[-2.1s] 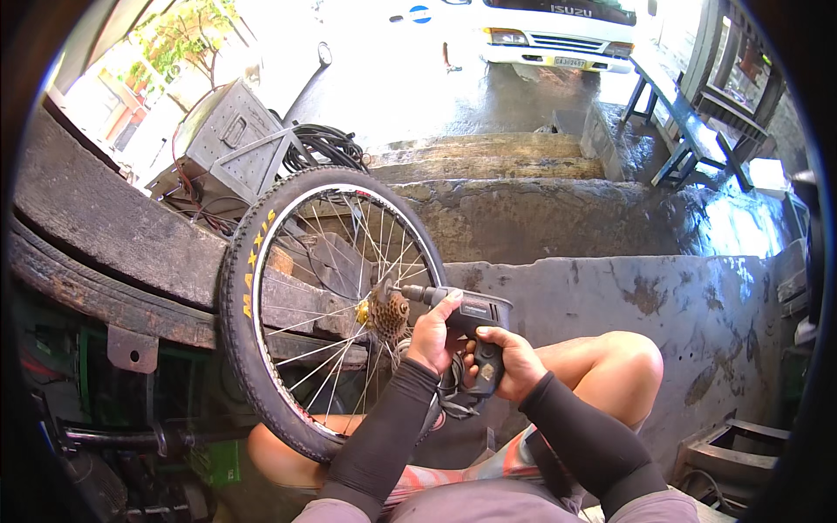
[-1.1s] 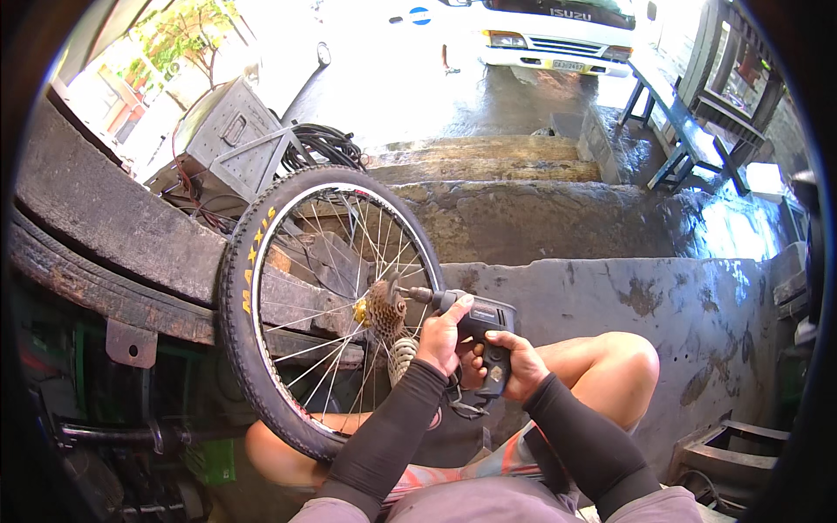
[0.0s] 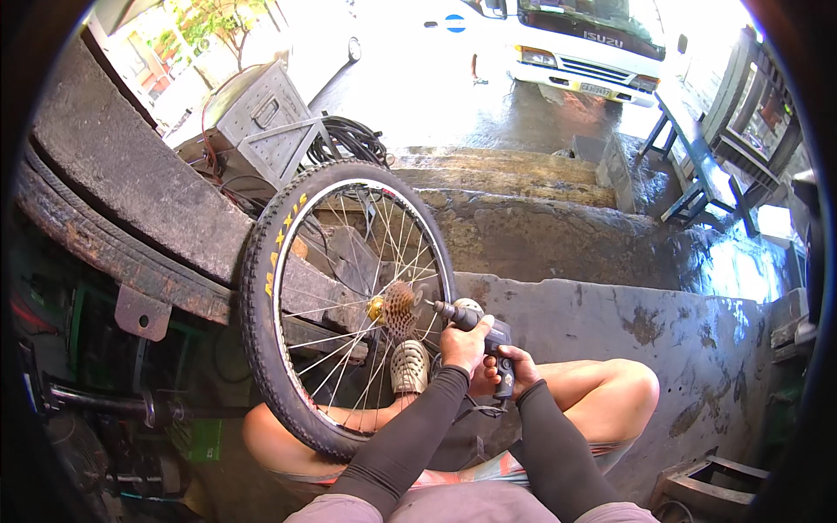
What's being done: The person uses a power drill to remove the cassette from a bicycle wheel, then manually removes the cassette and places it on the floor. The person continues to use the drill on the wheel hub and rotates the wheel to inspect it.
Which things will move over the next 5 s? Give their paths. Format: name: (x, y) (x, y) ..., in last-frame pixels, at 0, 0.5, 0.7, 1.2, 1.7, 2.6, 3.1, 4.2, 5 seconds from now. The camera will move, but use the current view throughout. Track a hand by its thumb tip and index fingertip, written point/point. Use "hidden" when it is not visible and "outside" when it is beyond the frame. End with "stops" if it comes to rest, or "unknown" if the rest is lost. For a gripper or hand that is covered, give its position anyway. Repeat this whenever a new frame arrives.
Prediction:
grey power drill with wire brush: (487, 331) (486, 339) (482, 344) (476, 351) (476, 353) (482, 352) (489, 350) (508, 276) (509, 271)
left hand: (487, 318)/(476, 321) (485, 320)/(475, 324) (481, 327)/(469, 333) (474, 330)/(461, 338) (474, 332)/(462, 340) (478, 333)/(464, 340) (479, 332)/(478, 336) (495, 275)/(495, 281) (496, 267)/(495, 272)
right hand: (503, 345)/(490, 357) (493, 354)/(478, 360) (488, 359)/(474, 364) (479, 362)/(465, 369) (478, 364)/(464, 370) (485, 364)/(473, 369) (493, 367)/(480, 373) (525, 278)/(522, 284) (529, 279)/(521, 286)

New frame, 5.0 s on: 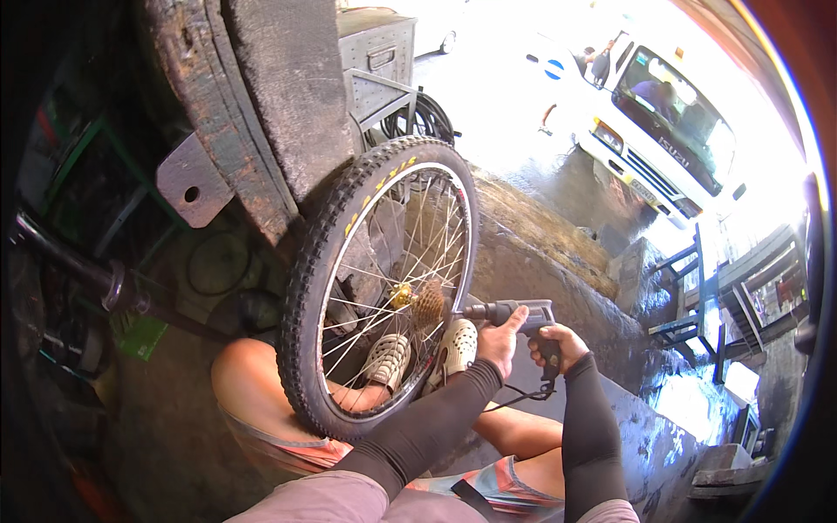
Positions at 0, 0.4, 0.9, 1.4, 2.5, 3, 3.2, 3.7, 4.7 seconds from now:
grey power drill with wire brush: (528, 316) (508, 341) (488, 366) (490, 367) (511, 390) (509, 393) (528, 391) (535, 393) (528, 394)
left hand: (521, 308)/(515, 312) (509, 322)/(500, 327) (488, 340)/(481, 346) (489, 344)/(485, 348) (527, 386)/(513, 385) (507, 380)/(495, 384) (461, 354)/(458, 332) (405, 325)/(414, 299) (410, 323)/(428, 287)
right hand: (542, 331)/(531, 334) (514, 358)/(498, 362) (484, 379)/(471, 380) (486, 381)/(471, 383) (508, 426)/(490, 414) (504, 415)/(492, 400) (516, 413)/(507, 400) (522, 414)/(515, 399) (515, 414)/(511, 403)

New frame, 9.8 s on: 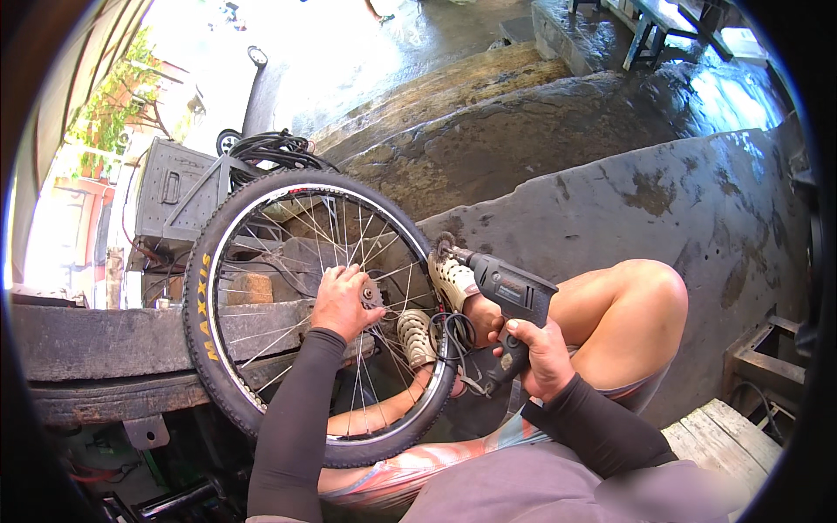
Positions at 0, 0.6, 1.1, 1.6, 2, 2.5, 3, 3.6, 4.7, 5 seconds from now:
grey power drill with wire brush: (511, 290) (481, 303) (320, 455) (336, 452) (324, 449) (331, 450) (333, 449) (334, 451) (353, 444) (336, 442)
left hand: (379, 313)/(364, 277) (424, 366)/(443, 303) (322, 476)/(320, 396) (351, 495)/(346, 415) (344, 495)/(330, 409) (351, 494)/(337, 409) (354, 493)/(336, 408) (345, 491)/(336, 412) (375, 479)/(348, 406) (355, 481)/(340, 409)
right hand: (511, 324)/(503, 314) (479, 365)/(490, 309) (402, 311)/(400, 301) (391, 290)/(391, 284) (392, 288)/(390, 282) (397, 285)/(396, 281) (397, 284)/(396, 281) (406, 277)/(407, 270) (398, 286)/(389, 278) (396, 273)/(399, 255)

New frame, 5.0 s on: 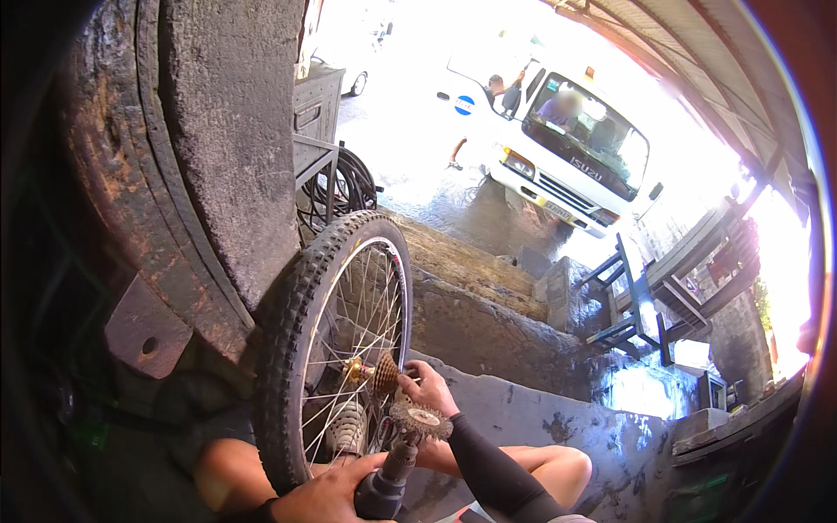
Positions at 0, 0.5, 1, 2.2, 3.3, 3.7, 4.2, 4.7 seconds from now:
grey power drill with wire brush: (383, 489) (389, 496) (386, 498) (351, 496) (386, 499) (418, 496) stops
left hand: outside/(404, 461) outside/(406, 459) outside/(407, 462) outside/(373, 474) outside/(401, 463) outside/(430, 467) stops
right hand: (401, 376)/(406, 365) (397, 402)/(392, 379) (424, 406)/(426, 405) (352, 395)/(385, 348) (366, 397)/(392, 348) (381, 392)/(398, 345) (391, 391)/(399, 343) (394, 388)/(402, 344)

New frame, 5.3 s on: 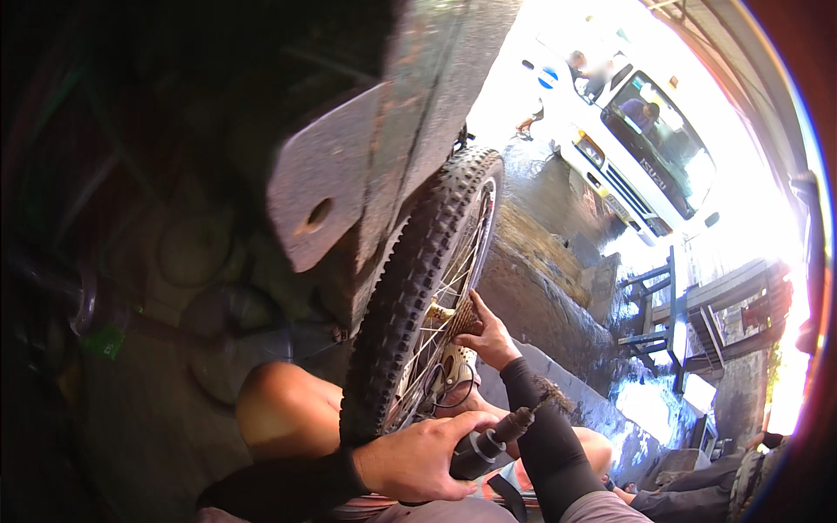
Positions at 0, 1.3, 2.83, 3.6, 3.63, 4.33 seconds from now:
grey power drill with wire brush: (479, 452) (504, 389) (512, 365) (495, 363) stops
left hand: (481, 488)/(498, 418) (518, 365)/(508, 359) (524, 336)/(512, 350) (506, 334)/(492, 345) (506, 333)/(492, 344) (507, 327)/(496, 336)
right hand: (456, 341)/(471, 289) (487, 419)/(509, 380) (508, 385)/(495, 374) (491, 378)/(473, 373) (491, 377)/(474, 372) (495, 372)/(479, 366)

